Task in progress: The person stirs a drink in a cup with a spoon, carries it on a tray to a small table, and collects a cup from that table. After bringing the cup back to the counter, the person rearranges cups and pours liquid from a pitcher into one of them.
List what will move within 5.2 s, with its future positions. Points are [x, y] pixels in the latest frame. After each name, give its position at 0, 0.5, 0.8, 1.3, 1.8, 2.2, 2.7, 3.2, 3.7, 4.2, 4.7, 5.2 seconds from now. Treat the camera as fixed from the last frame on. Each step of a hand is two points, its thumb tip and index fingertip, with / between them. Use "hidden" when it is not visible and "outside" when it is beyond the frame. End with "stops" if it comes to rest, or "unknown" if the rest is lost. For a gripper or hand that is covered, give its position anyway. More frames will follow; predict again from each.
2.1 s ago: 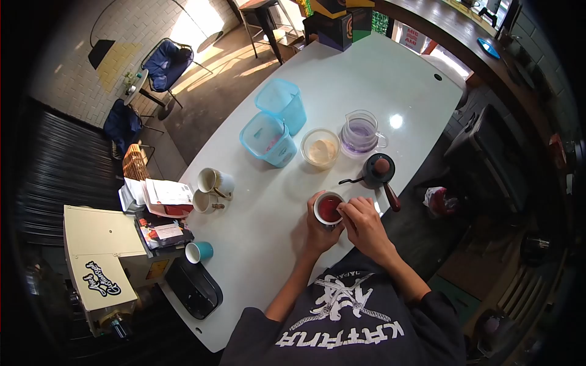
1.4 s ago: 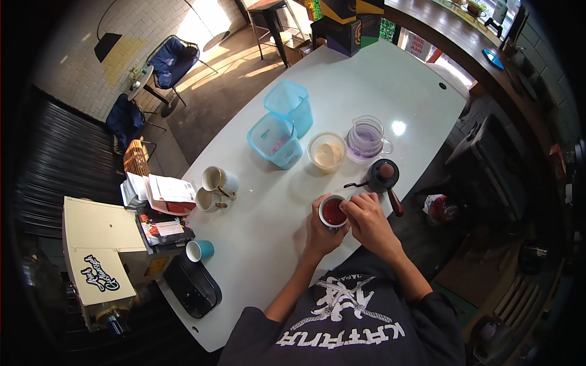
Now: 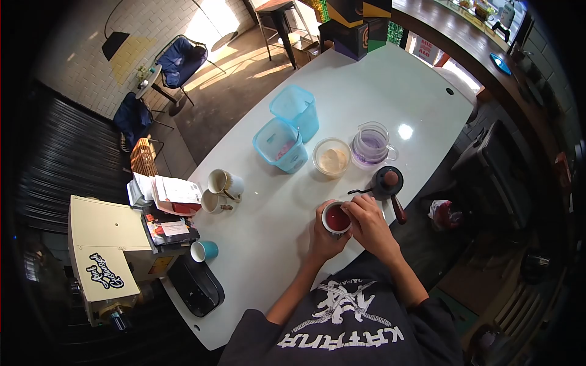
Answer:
white mug with red drink: [337, 219] [337, 218] [336, 218] [336, 218] [337, 218] [336, 218] [337, 218] [336, 218] [335, 221] [395, 278] [444, 363] outside
metal spoon: [342, 212] [344, 211] [343, 212] [343, 212] [342, 213] hidden hidden hidden [343, 220] [406, 312] outside outside
left hand: [353, 229]/[331, 202] [352, 230]/[331, 203] [353, 230]/[330, 202] [353, 229]/[331, 203] [350, 229]/[331, 202] [351, 228]/[331, 202] [351, 229]/[331, 202] [353, 230]/[332, 202] [346, 230]/[332, 205] [398, 294]/[407, 261] outside/[460, 360] outside
right hand: [349, 215]/[345, 209] [351, 219]/[345, 212] [345, 221]/[340, 215] [347, 216]/[342, 212] [348, 219]/[345, 212] [343, 225]/[338, 220] [346, 218]/[343, 210] [349, 218]/[346, 213] [347, 225]/[348, 220] [395, 299]/[401, 293] outside outside

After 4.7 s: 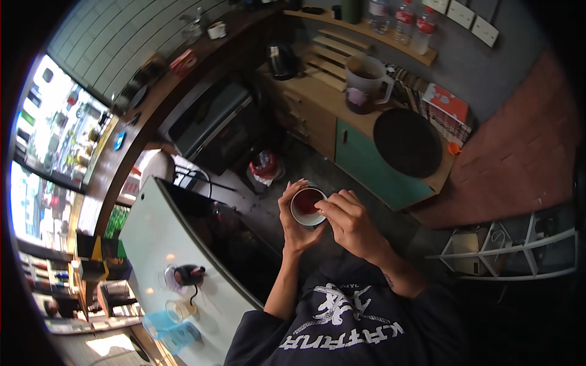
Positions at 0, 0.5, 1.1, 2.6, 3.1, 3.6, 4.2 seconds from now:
white mug with red drink: [309, 207] [388, 125] [405, 85] [379, 47] [370, 51] [362, 54] [365, 54]
metal spoon: [318, 206] [399, 119] [414, 78] [386, 42] [376, 47] [365, 47] [365, 45]
left hand: [328, 213]/[300, 187] [401, 139]/[387, 107] [411, 102]/[412, 72] [386, 62]/[387, 35] [378, 66]/[377, 39] [368, 69]/[369, 41] [372, 69]/[373, 42]
right hand: [329, 215]/[321, 206] [405, 129]/[402, 113] [416, 92]/[418, 77] [386, 57]/[384, 40] [379, 61]/[379, 42] [369, 60]/[368, 43] [369, 59]/[367, 44]

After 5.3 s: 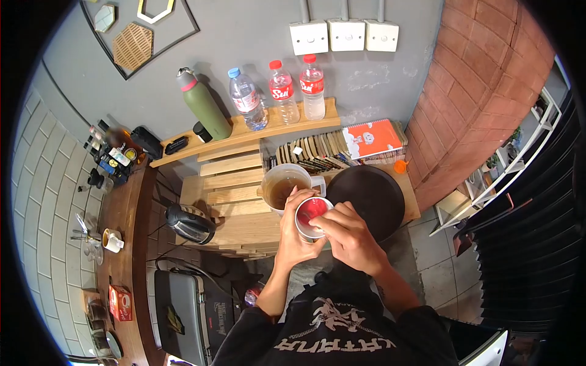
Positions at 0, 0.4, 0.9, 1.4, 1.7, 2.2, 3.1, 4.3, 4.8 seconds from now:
white mug with red drink: [314, 218] [316, 220] [320, 224] [326, 232] [326, 235] [322, 236] [306, 334] outside outside
metal spoon: [310, 220] [319, 222] [326, 218] [333, 225] [322, 240] [325, 241] hidden outside outside
left hand: [332, 231]/[312, 195] [333, 231]/[314, 195] [336, 235]/[318, 200] [341, 243]/[325, 209] [340, 247]/[326, 212] [338, 247]/[319, 213] [324, 322]/[284, 330] outside outside
right hand: [326, 234]/[315, 222] [332, 232]/[322, 223] [341, 234]/[334, 223] [341, 236]/[335, 224] [336, 252]/[328, 242] [339, 242]/[331, 236] [307, 332]/[299, 337] outside outside

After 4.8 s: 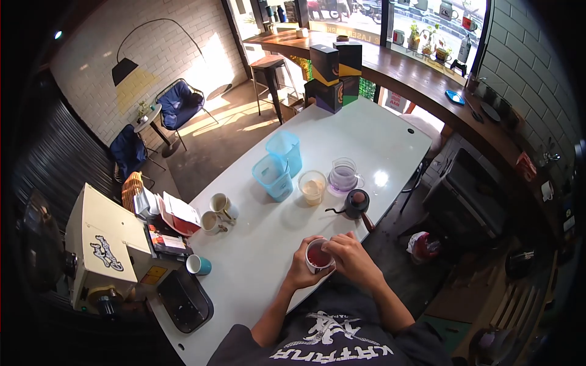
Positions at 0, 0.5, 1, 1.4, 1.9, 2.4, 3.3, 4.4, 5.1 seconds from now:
white mug with red drink: [320, 254] [313, 237] stops
metal spoon: [320, 247] hidden hidden hidden hidden hidden hidden hidden [319, 225]
left hand: [334, 267]/[321, 237] [329, 245]/[311, 221] [324, 243]/[307, 220] stops
right hand: [333, 255]/[326, 250] [321, 232]/[314, 227] [315, 232]/[307, 226] [315, 241]/[307, 238] [313, 241]/[305, 237] [313, 240]/[307, 235] [316, 231]/[310, 225] [319, 232]/[310, 226] [328, 230]/[322, 225]

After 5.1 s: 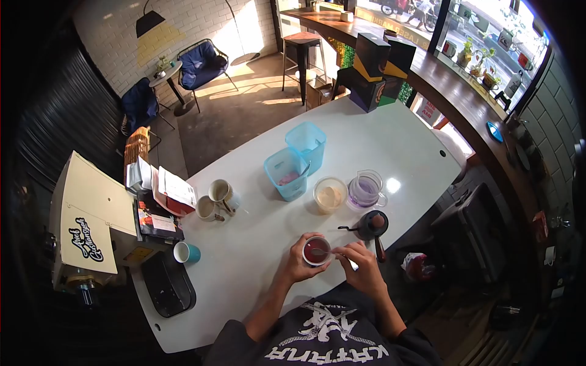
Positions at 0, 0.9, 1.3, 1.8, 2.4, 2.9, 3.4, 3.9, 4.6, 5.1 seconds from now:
white mug with red drink: [317, 252] [318, 246] [317, 243] stops
metal spoon: [331, 253] [352, 241] [376, 237] [381, 233] stops
left hand: [330, 263]/[321, 236] [331, 256]/[325, 230] [332, 252]/[324, 226] [328, 248]/[319, 224] [330, 251]/[321, 226] [331, 252]/[322, 227] [330, 254]/[319, 227] [327, 264]/[309, 227] outside outside
right hand: [339, 258]/[334, 251] [369, 248]/[366, 242] [399, 241]/[392, 238] [398, 240]/[393, 237] [399, 238]/[393, 234] [410, 239]/[408, 236] [415, 241]/[412, 238] [428, 288]/[425, 285] outside outside

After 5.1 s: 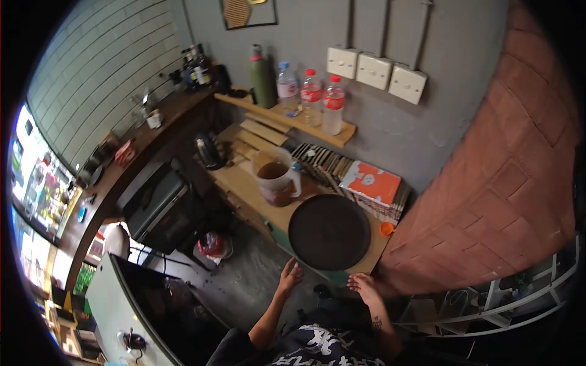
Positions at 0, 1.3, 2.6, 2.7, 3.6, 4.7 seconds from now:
round black serving tray: [330, 232] [251, 309] outside outside outside outside
left hand: [298, 265]/[295, 259] [235, 342]/[222, 337] outside outside outside outside
right hand: [355, 276]/[352, 277] [265, 273]/[261, 272] outside outside outside outside

